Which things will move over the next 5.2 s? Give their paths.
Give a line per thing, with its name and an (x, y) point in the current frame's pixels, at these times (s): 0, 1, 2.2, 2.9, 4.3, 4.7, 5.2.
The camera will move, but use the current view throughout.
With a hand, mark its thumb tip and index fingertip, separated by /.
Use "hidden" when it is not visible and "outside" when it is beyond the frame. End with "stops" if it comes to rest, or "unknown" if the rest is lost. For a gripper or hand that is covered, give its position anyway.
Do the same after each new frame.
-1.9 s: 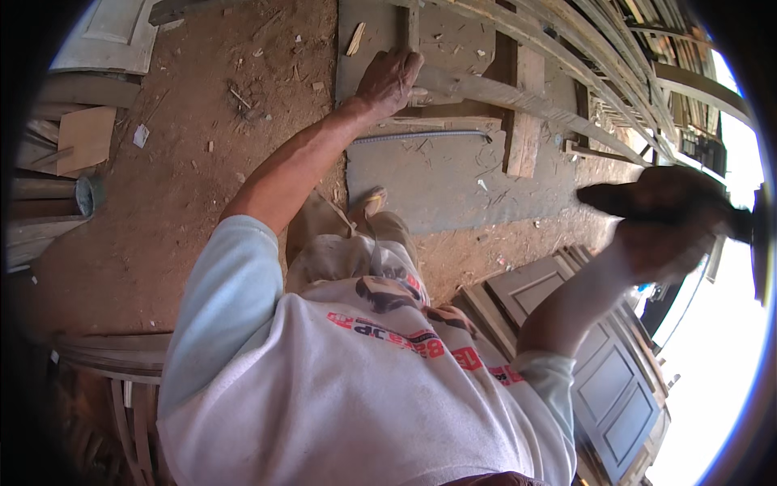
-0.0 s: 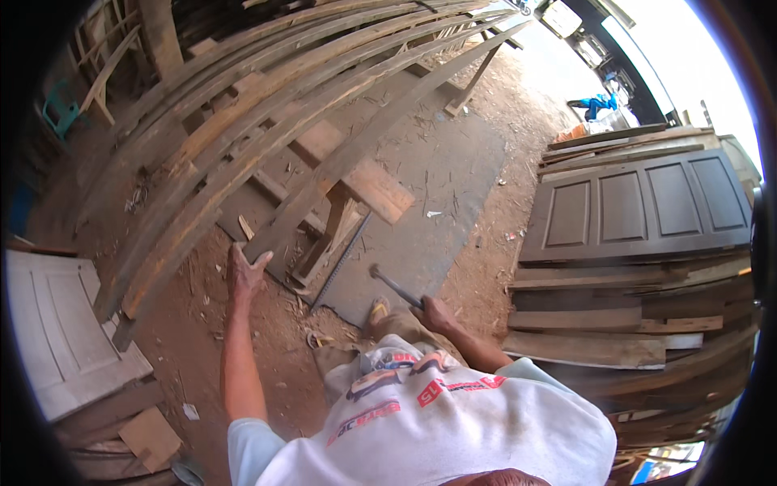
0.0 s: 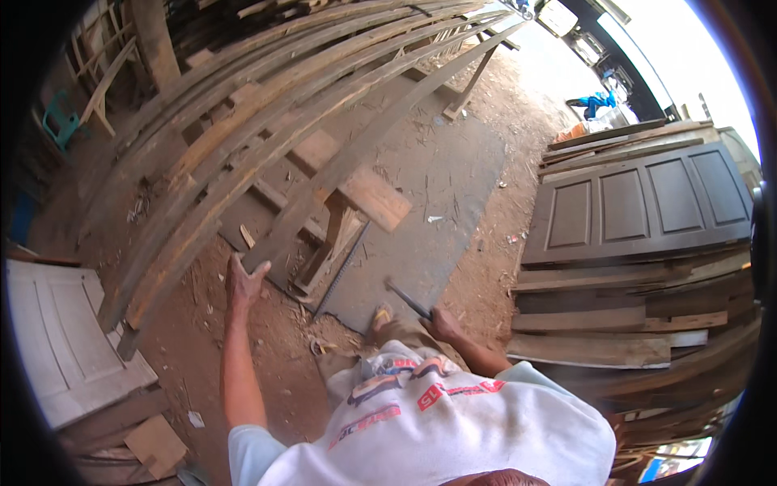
claw hammer with black handle: (410, 301) (457, 302) (451, 145) (486, 127) (545, 153) (523, 144) (524, 97)
long grey wooden beam: (379, 125) (387, 111) (390, 116) (383, 103) stops
left hand: (269, 266)/(246, 258) (260, 304)/(240, 280) (275, 280)/(248, 270) (270, 192)/(237, 192) (464, 84)/(457, 82) (490, 68)/(486, 68) (455, 20)/(447, 11)
right hand: (420, 319)/(431, 318) (454, 309)/(458, 319) (473, 137)/(454, 148) (498, 128)/(478, 133) (547, 141)/(548, 150) (513, 136)/(518, 145) (515, 90)/(519, 99)

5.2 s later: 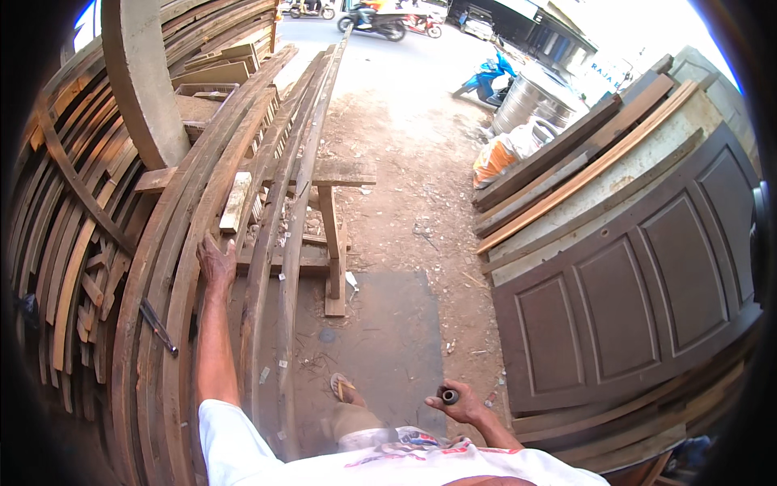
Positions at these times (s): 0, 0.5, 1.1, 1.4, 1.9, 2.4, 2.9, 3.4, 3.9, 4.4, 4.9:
claw hammer with black handle: (448, 396) (442, 390) (443, 375) (430, 394) outside outside hidden hidden hidden hidden hidden
short pale wooden block: (236, 202) (236, 202) (349, 416) (401, 432) outside outside outside hidden hidden hidden hidden
left hand: (231, 246)/(206, 233) (235, 239)/(217, 232) (386, 428)/(375, 417) (426, 441)/(414, 431) outside outside outside unknown
right hand: (427, 403)/(441, 400) (422, 395)/(434, 393) (433, 390)/(438, 380) (426, 412)/(430, 396) outside outside unknown

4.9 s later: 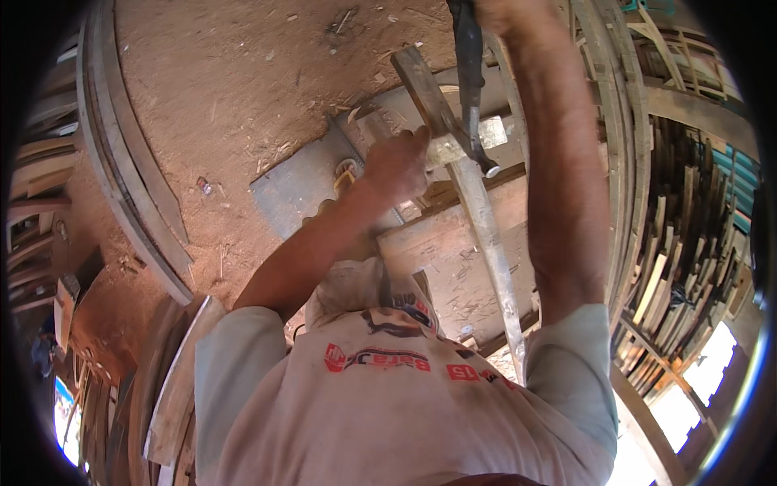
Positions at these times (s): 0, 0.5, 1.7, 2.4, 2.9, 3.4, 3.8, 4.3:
claw hammer with black handle: (470, 79) (506, 122) (538, 158) (582, 237) (577, 269) (587, 283) (576, 202) (547, 163)
short pale wooden block: (459, 143) (445, 158) (459, 172) (459, 174) (464, 181) (460, 179) (468, 188) (455, 211)
left hand: (422, 176)/(416, 144) (438, 185)/(421, 144) (434, 212)/(426, 180) (436, 200)/(430, 170) (439, 212)/(432, 178) (436, 208)/(426, 180) (462, 226)/(442, 174) (465, 227)/(453, 202)
right hand: outside (462, 18)/(489, 36) (594, 29)/(586, 40) (639, 197)/(628, 185) (642, 227)/(629, 226) (640, 284)/(632, 267) (645, 107)/(626, 117) (588, 28)/(570, 57)

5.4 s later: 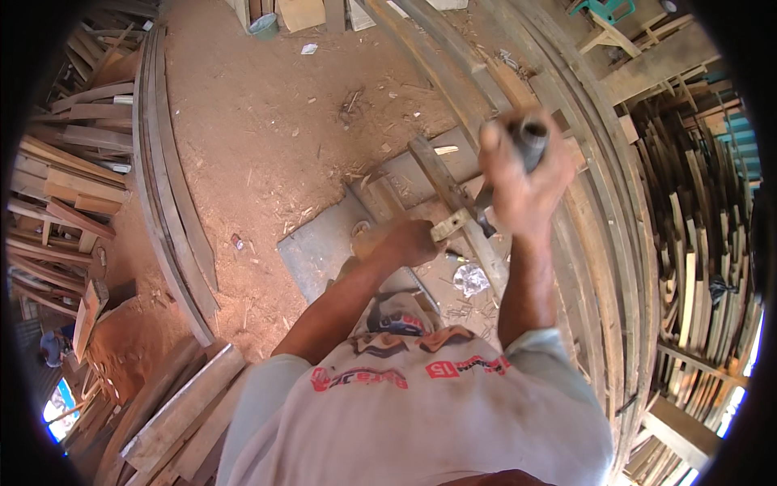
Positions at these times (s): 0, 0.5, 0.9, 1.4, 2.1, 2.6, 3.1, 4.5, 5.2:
claw hammer with black handle: (500, 180) (531, 192) (553, 301) (566, 421) (500, 456) (472, 485) outside (529, 472) (536, 465)
long grey wooden beam: (495, 270) (495, 270) (495, 270) (495, 270) (631, 422) (572, 448) stops
short pale wooden block: (448, 226) (443, 218) (448, 212) (464, 254) (701, 367) (545, 436) outside (528, 458) (537, 452)
left hand: (448, 237)/(428, 231) (440, 238)/(424, 231) (442, 242)/(426, 224) (461, 284)/(455, 262) (668, 387)/(696, 346) (523, 453)/(525, 426) (546, 464)/(570, 467) (558, 339)/(582, 330) (545, 396)/(563, 392)
right hand: (475, 133)/(488, 125) (563, 154)/(560, 156) (592, 299)/(585, 292) (579, 431)/(574, 426) (509, 447)/(529, 442) (480, 478)/(494, 474) outside (532, 460)/(540, 455) (538, 455)/(546, 448)

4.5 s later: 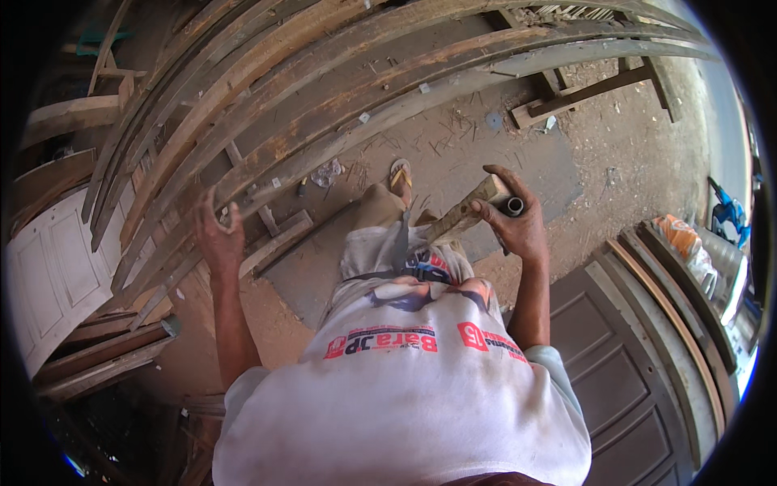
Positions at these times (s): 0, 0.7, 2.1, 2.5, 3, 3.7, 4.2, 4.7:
claw hammer with black handle: (511, 209) (488, 200) (669, 221) (588, 55) (553, 15) (518, 131) (402, 150) (456, 213)
short pale wooden block: (464, 213) (446, 199) (452, 113) (462, 106) (449, 97) (446, 96) (457, 104) (457, 98)
left hand: (231, 207)/(211, 185) (378, 148)/(372, 118) (480, 152)/(456, 140) (482, 146)/(455, 142) (467, 122)/(460, 135) (472, 118)/(457, 128) (478, 110)/(459, 121) (479, 115)/(456, 120)
right hand: (471, 206)/(487, 171) (447, 203)/(463, 165) (720, 258)/(708, 203) (656, 18)/(630, 19) outside (420, 166)/(419, 111) (323, 261)/(317, 212) (367, 285)/(358, 243)

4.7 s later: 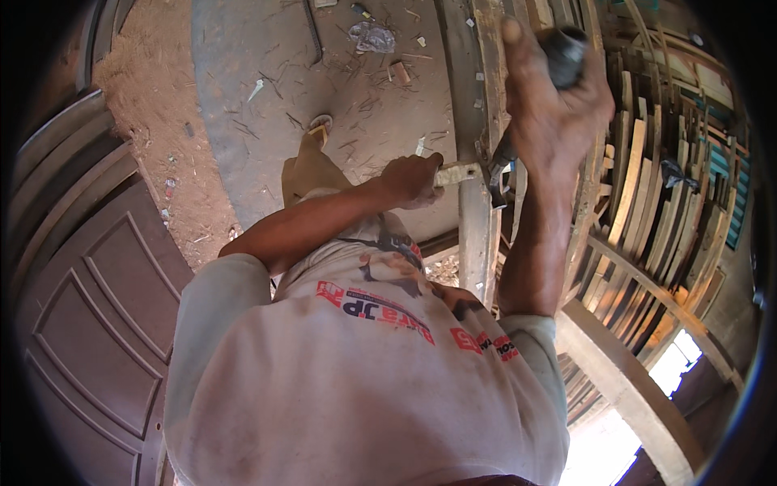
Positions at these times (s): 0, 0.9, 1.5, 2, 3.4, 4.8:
claw hammer with black handle: (514, 134) (576, 221) (577, 206) (589, 238) (569, 279) (476, 367)
short pale wooden block: (458, 174) (466, 173) (458, 165) (458, 162) (463, 177) (448, 190)
left hand: (439, 188)/(432, 167) (447, 189)/(436, 173) (439, 184)/(427, 167) (438, 177)/(425, 159) (437, 195)/(425, 170) (432, 208)/(426, 186)
right hand: (498, 20)/(514, 38) (626, 175)/(623, 174) (622, 169)/(622, 172) (622, 225)/(618, 220) (608, 309)/(598, 300) (493, 411)/(493, 400)

